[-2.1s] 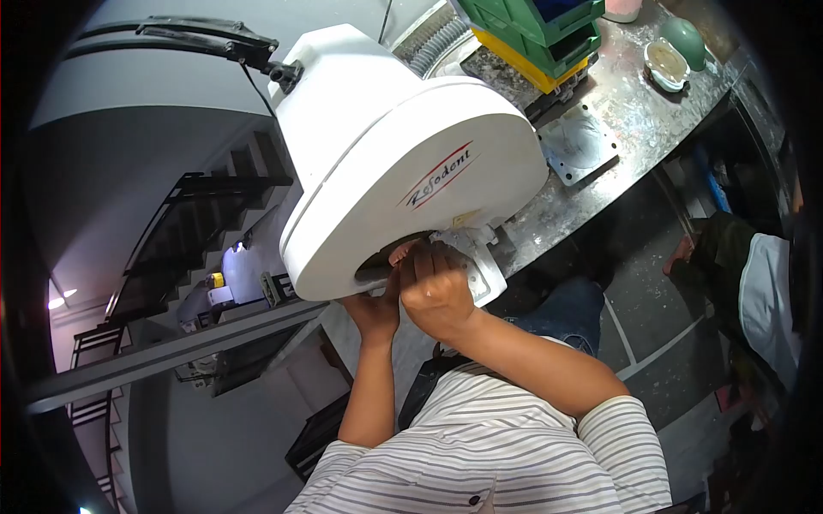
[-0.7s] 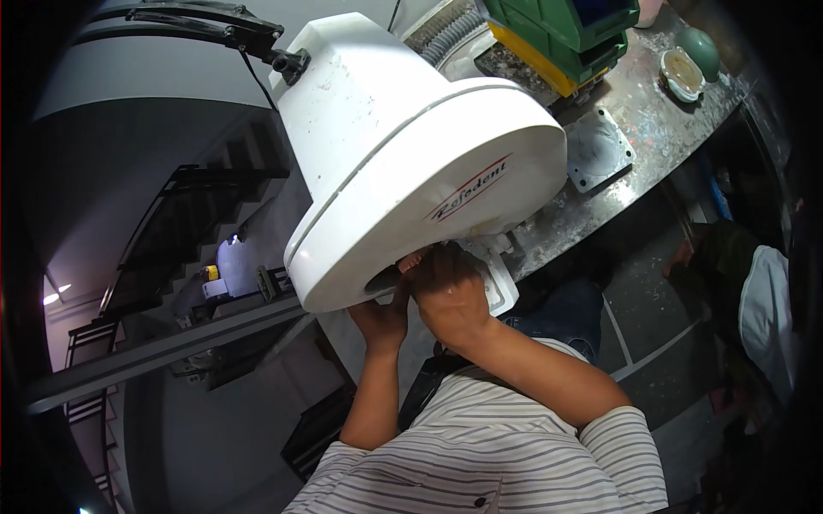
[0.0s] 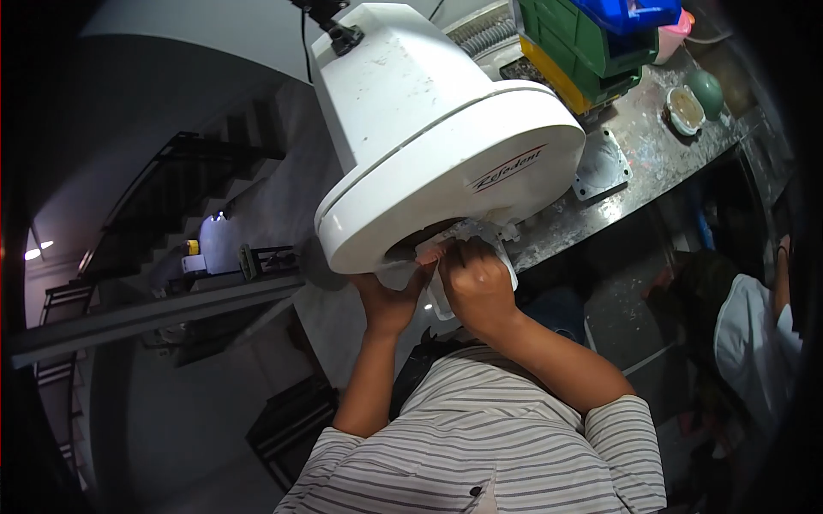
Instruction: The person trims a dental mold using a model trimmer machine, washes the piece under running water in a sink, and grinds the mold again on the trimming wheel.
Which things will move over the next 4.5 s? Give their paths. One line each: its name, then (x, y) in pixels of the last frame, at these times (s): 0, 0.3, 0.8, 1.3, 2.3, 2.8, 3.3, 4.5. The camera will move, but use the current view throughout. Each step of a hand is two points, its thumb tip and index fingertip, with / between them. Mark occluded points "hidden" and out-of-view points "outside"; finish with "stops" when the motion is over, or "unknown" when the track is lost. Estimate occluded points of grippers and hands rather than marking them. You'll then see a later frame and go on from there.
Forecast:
pink horseshoe-shaped dental mold: (431, 253) (439, 297) (459, 302) (459, 304) (445, 299) (426, 287) (450, 294) (452, 281)
left hand: (428, 260)/(388, 236) (440, 306)/(426, 291) (446, 308)/(456, 305) (445, 311)/(461, 315) (437, 310)/(439, 299) (420, 293)/(438, 282) (435, 296)/(463, 284) (439, 287)/(461, 279)
right hand: (448, 270)/(447, 261) (457, 315)/(461, 305) (470, 306)/(474, 312) (483, 319)/(482, 299) (450, 297)/(451, 305) (437, 314)/(441, 304) (463, 318)/(455, 314) (470, 288)/(466, 275)

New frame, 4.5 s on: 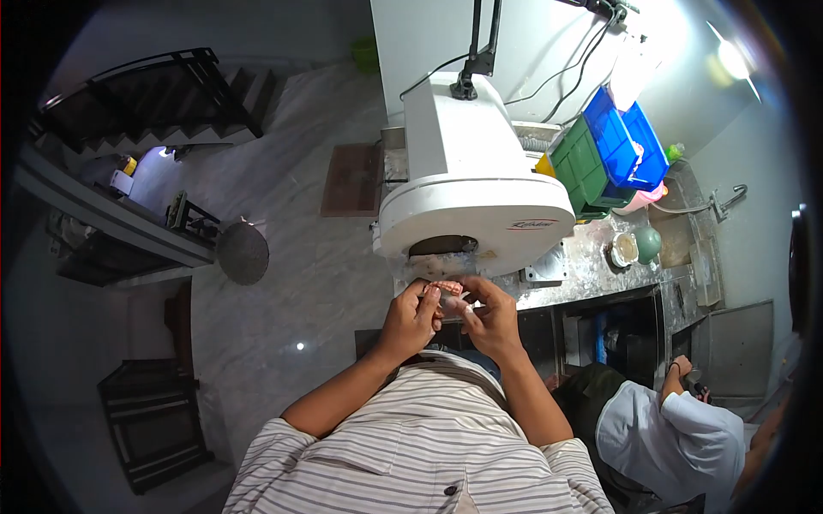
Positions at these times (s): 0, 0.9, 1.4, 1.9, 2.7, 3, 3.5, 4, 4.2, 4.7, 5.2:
pink horseshoe-shaped dental mold: (445, 288) (436, 280) (429, 281) (433, 265) (430, 253) stops
left hand: (439, 286)/(451, 290) (418, 298)/(429, 299) (413, 294)/(419, 300) (422, 272)/(421, 266) (414, 263)/(369, 239) (418, 260)/(382, 206) (424, 258)/(402, 220) stops
right hand: (455, 299)/(455, 288) (446, 300)/(449, 287) (438, 301)/(443, 287) (446, 273)/(450, 255) (444, 268)/(441, 248) stops

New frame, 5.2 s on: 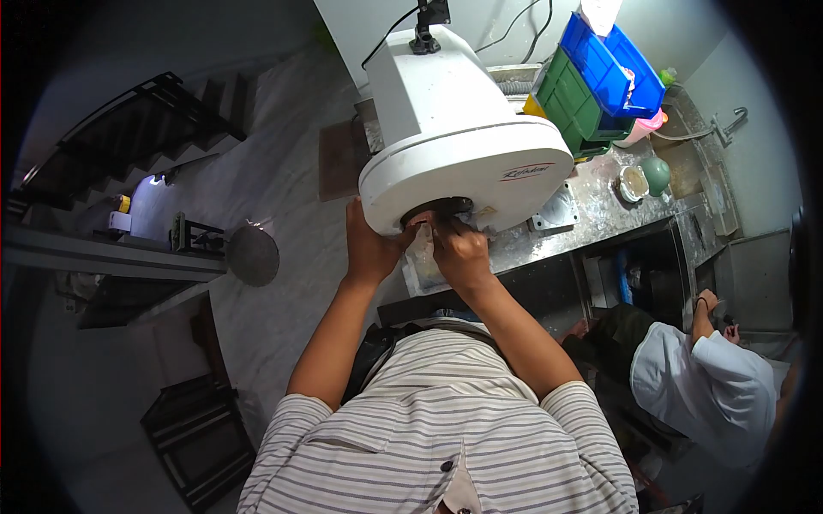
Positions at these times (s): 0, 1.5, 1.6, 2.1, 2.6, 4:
pink horseshoe-shaped dental mold: (420, 218) (435, 232) (446, 240) (502, 255) (648, 200) (708, 146)
left hand: (414, 226)/(387, 193) (425, 239)/(382, 205) (418, 252)/(363, 232) (490, 263)/(490, 254) (646, 212)/(638, 215) (712, 151)/(706, 146)
right hand: (439, 231)/(432, 217) (453, 242)/(451, 225) (462, 245)/(464, 230) (515, 259)/(529, 248) (655, 220)/(653, 205) (714, 158)/(711, 155)

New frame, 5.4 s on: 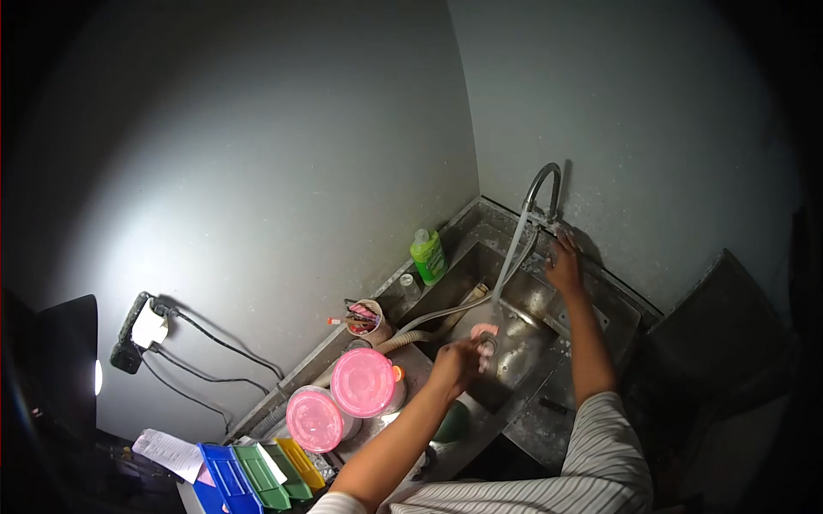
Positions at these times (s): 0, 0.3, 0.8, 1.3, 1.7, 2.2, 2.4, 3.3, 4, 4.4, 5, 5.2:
pink horseshoe-shaped dental mold: (484, 332) (487, 307) (494, 308) (481, 310) (492, 305) (492, 310) (485, 310) (485, 314) (456, 337) (449, 359) (392, 430) (349, 465)
metal faucet handle: (557, 231) (558, 226) (558, 226) (558, 226) (558, 226) (558, 226) (558, 226) (558, 226) (539, 224) (552, 237) stops
left hand: (475, 343)/(484, 340) (484, 308)/(489, 302) (488, 304)/(486, 298) (478, 312)/(477, 314) (492, 315)/(489, 313) (494, 310)/(489, 302) (486, 309)/(479, 299) (483, 320)/(476, 321) (441, 342)/(432, 333) (437, 379)/(427, 367) outside outside
right hand: (551, 256)/(552, 243) (491, 271)/(488, 277) (494, 304)/(491, 302) (475, 308)/(472, 305) (488, 304)/(487, 300) (502, 299)/(494, 301) (491, 301)/(485, 303) (489, 307)/(490, 305) (524, 237)/(525, 231) (452, 361)/(450, 358) (387, 442)/(388, 435) (345, 480)/(344, 472)

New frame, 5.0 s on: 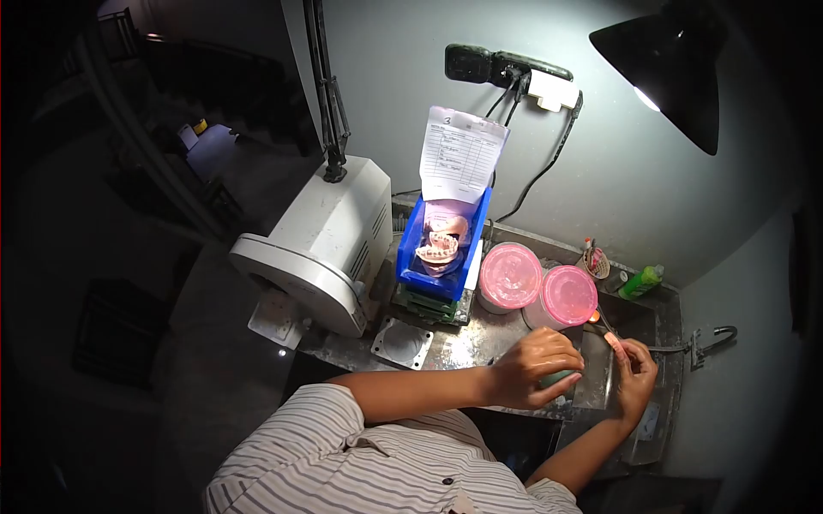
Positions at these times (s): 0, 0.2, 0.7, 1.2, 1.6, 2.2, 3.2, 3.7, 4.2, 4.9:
pink horseshoe-shaped dental mold: (615, 344) (590, 337) (562, 338) (558, 288) (480, 249) (444, 223) (445, 237) stops
pink dental mold with solid base: (438, 249) (438, 249) (439, 245) (355, 201) (345, 228) (344, 253) (369, 276) (355, 309) (337, 331) (289, 329)
left hand: (572, 381)/(579, 370) (475, 320)/(479, 305) (435, 261)/(433, 251) (336, 224)/(335, 209) (326, 249)/(333, 235) (324, 267)/(325, 251) (355, 295)/(340, 268) (343, 328)/(323, 298) (309, 345)/(305, 305) (264, 331)/(269, 307)
right hand: (618, 348)/(619, 344) (593, 344)/(596, 338) (566, 343)/(569, 339) (562, 303)/(568, 291) (491, 268)/(495, 249) (456, 240)/(455, 237) (392, 283)/(385, 269) (378, 318)/(370, 306) (352, 350)/(359, 337) (291, 350)/(295, 316)

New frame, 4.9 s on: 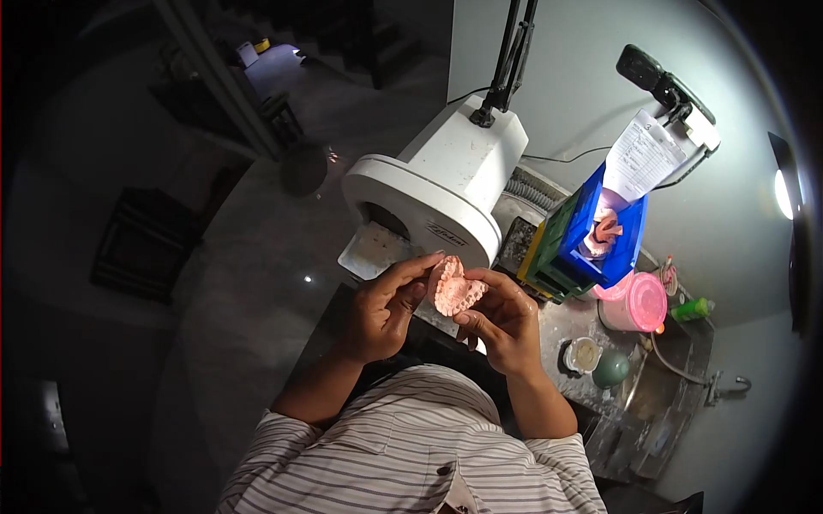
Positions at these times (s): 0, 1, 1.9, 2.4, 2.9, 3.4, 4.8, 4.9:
pink dental mold with solid base: (454, 288) (361, 264) (382, 240) (380, 237) (369, 242) (372, 242) (379, 237) (380, 236)
left hand: (422, 286)/(435, 257) (344, 266)/(350, 239) (380, 255)/(375, 226) (375, 249)/(372, 236) (369, 260)/(363, 229) (367, 258)/(362, 234) (371, 250)/(368, 232) (371, 250)/(369, 231)
right hand: (456, 314)/(463, 274) (375, 281)/(366, 263) (385, 259)/(390, 249) (393, 237)/(387, 242) (380, 252)/(389, 240) (364, 265)/(387, 239) (380, 255)/(393, 236) (380, 255)/(393, 237)

